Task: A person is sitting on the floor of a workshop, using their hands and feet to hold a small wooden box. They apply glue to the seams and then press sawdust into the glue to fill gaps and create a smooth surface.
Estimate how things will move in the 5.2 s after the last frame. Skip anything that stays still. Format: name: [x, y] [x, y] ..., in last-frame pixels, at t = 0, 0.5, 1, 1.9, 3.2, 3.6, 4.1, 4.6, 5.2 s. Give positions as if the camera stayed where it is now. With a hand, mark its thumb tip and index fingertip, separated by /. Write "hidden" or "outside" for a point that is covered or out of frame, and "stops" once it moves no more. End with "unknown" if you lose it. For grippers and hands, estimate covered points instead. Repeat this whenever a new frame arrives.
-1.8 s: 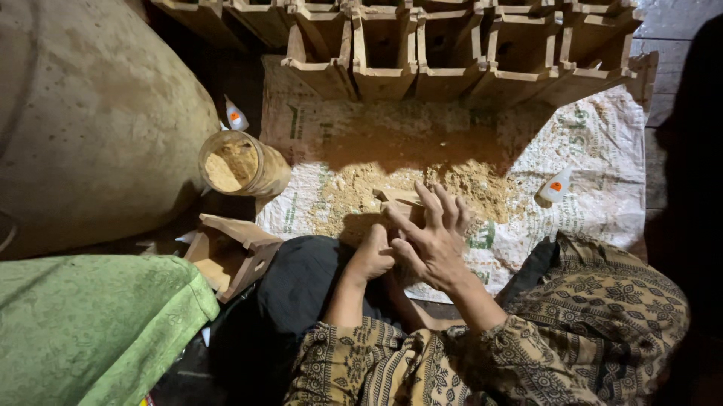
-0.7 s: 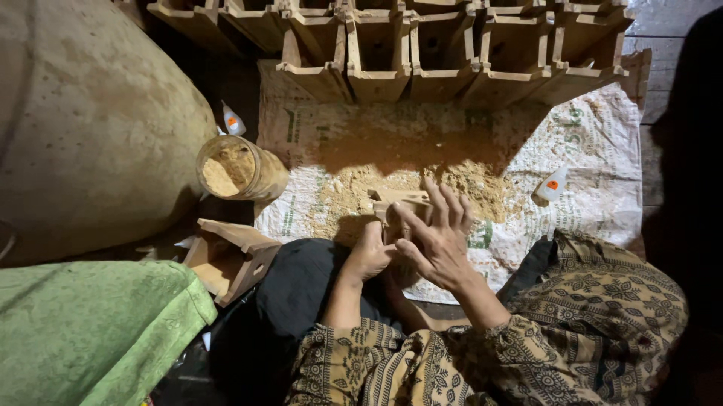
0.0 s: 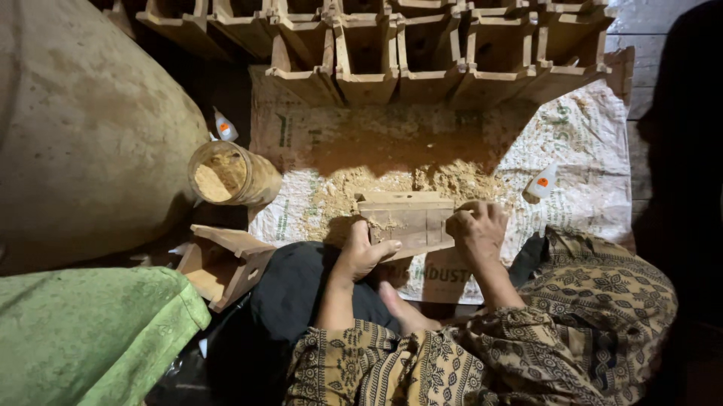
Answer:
right hand: [450, 224]/[457, 220] [439, 223]/[441, 221] [435, 224]/[449, 197] [431, 228]/[442, 200] [456, 205]/[457, 212] [433, 216]/[438, 206] [465, 209]/[470, 204] [447, 210]/[449, 214] [433, 210]/[440, 201]

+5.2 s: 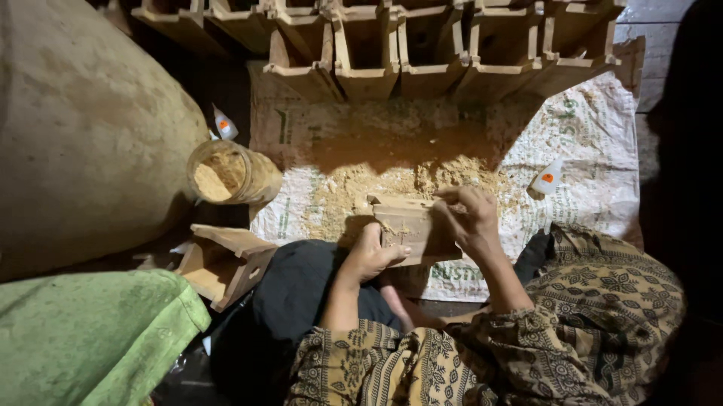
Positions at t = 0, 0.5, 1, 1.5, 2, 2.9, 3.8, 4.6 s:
small wooden box: [413, 229] [408, 225] [405, 223] [403, 223] [401, 217] [400, 222] [392, 218] [405, 222]
left hand: [393, 249]/[385, 242] [395, 245]/[385, 241] [403, 246]/[391, 244] [389, 239]/[380, 233] [385, 240]/[375, 232] [395, 247]/[385, 243] [403, 248]/[405, 234] [391, 231]/[384, 229]
right hand: [434, 205]/[440, 196] [440, 209]/[432, 190] [419, 223]/[424, 218] [474, 193]/[470, 189] [445, 213]/[451, 209] [408, 222]/[418, 197] [387, 235]/[381, 204] [533, 178]/[547, 179]

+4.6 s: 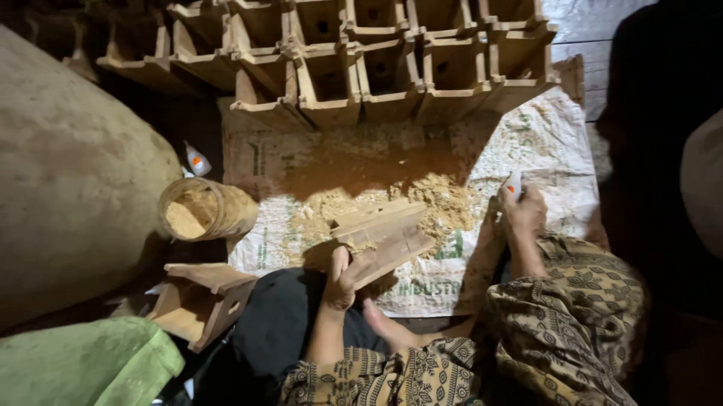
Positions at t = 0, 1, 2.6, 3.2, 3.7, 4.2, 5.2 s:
small wooden box: [383, 241] [374, 237] hidden hidden [363, 237] stops
white glue bottle with orange label: [513, 187] [393, 246] [462, 238] [424, 245] [407, 249] stops
left hand: [370, 251]/[363, 250] [328, 243]/[360, 255] unknown
right hand: [504, 189]/[517, 188] [394, 254]/[398, 240] [445, 244]/[445, 231] [418, 248]/[414, 234] [401, 256]/[401, 237] [404, 252]/[404, 235] [402, 254]/[402, 244]

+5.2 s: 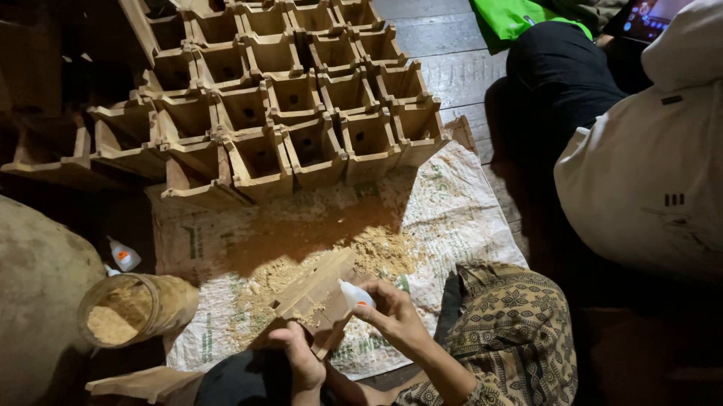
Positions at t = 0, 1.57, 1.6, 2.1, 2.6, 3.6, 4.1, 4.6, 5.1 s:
small wooden box: [317, 300] hidden hidden hidden [300, 351] [323, 293] [326, 295] stops
white glue bottle with orange label: [357, 298] hidden hidden hidden [326, 297] [317, 316] [311, 320] [305, 323] [305, 323]

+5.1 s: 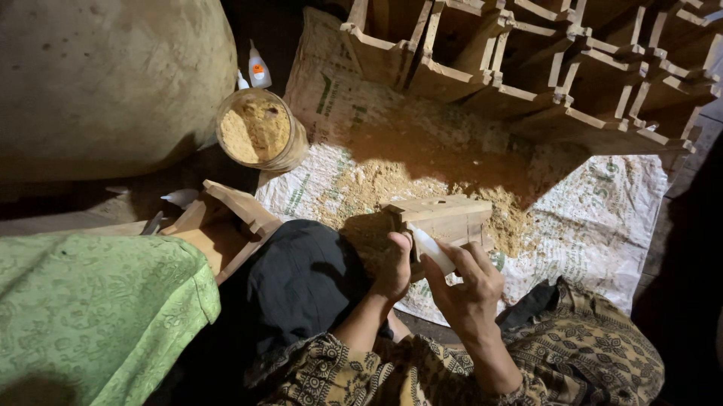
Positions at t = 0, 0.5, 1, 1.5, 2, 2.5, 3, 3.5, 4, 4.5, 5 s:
small wooden box: [443, 229] [443, 229] [441, 231] [441, 234] [441, 234] [441, 235] [445, 237] [447, 238] [442, 237] [445, 240] [422, 235]
white glue bottle with orange label: [432, 249] [441, 248] [454, 246] [470, 243] [480, 244] [492, 243] [500, 243] [528, 241] [509, 243] [511, 245] [529, 235]
left hand: [396, 233]/[412, 254] [399, 233]/[419, 243] [395, 233]/[413, 250] [407, 225]/[431, 232] [408, 220]/[421, 213] [420, 209]/[417, 207] [414, 208]/[420, 209] [411, 213]/[412, 208] [400, 217]/[422, 221] [397, 219]/[423, 216] [382, 233]/[386, 252]
right hand: [427, 256]/[437, 245] [434, 254]/[447, 250] [446, 252]/[459, 248] [461, 251]/[470, 250] [473, 248]/[483, 250] [482, 247]/[493, 252] [492, 246]/[502, 250] [513, 241]/[526, 243] [497, 246]/[507, 243] [499, 245]/[507, 244] [511, 236]/[522, 235]

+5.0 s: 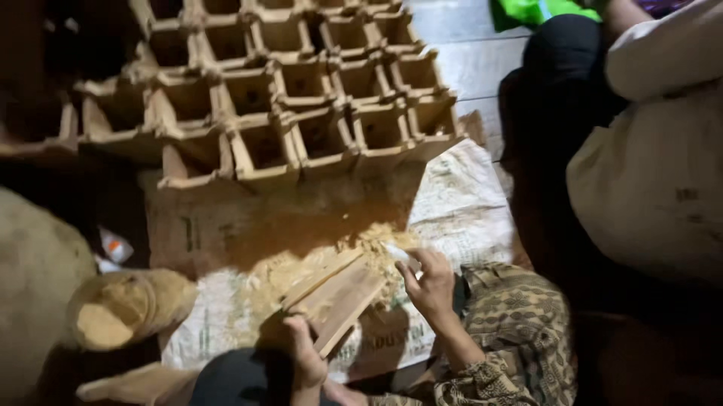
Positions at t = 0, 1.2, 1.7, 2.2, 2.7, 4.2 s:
small wooden box: [334, 300] [279, 268] [306, 284] [309, 287] [315, 290] [318, 282]
white glue bottle with orange label: [402, 256] [430, 245] [426, 251] stops
left hand: [296, 321]/[311, 334] [301, 304]/[291, 290] [294, 299]/[290, 297] [281, 298]/[281, 294] [285, 298]/[287, 296] [277, 290]/[290, 290]
right hand: [400, 261]/[407, 255] [429, 252]/[430, 239] [445, 262]/[455, 233] [366, 302]/[358, 274] [364, 298]/[359, 272] [359, 299]/[363, 279]

